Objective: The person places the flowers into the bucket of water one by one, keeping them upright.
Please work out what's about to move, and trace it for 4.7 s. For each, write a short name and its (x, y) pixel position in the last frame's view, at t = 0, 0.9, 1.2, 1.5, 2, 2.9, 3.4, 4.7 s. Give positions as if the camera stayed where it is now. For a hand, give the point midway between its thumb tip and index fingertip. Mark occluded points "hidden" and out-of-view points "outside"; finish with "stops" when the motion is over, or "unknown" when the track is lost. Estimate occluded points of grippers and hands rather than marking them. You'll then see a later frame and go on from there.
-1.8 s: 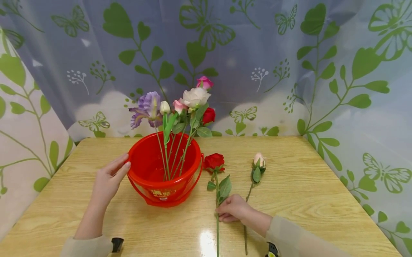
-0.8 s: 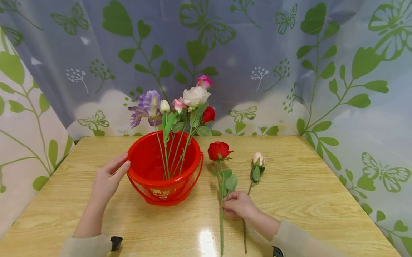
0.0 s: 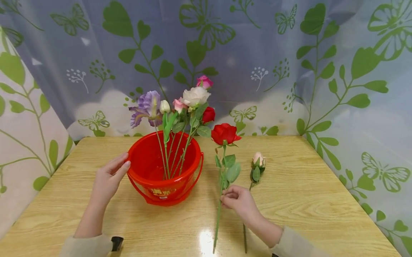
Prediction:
large red rose with leafy stem: (222, 175) (208, 168) (207, 164) (205, 162) (203, 159) (213, 100) (185, 123) (162, 145)
right hand: (220, 193) (208, 187) (208, 183) (207, 181) (204, 177) (202, 126) (185, 145) (187, 159)

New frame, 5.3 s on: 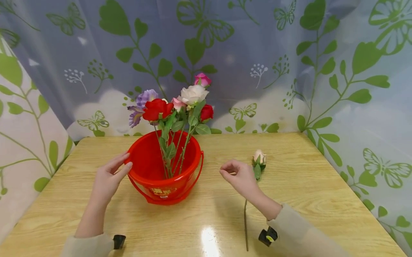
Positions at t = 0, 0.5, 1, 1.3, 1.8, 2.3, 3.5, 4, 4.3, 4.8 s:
pale peach rose with long stem: (257, 176) (257, 176) (257, 176) (252, 188) (251, 188) (252, 187) (243, 151) (230, 121) (223, 104) (207, 116)
right hand: (220, 169) (244, 175) (249, 179) (247, 181) (246, 184) (247, 177) (236, 148) (227, 118) (222, 100) (203, 118)

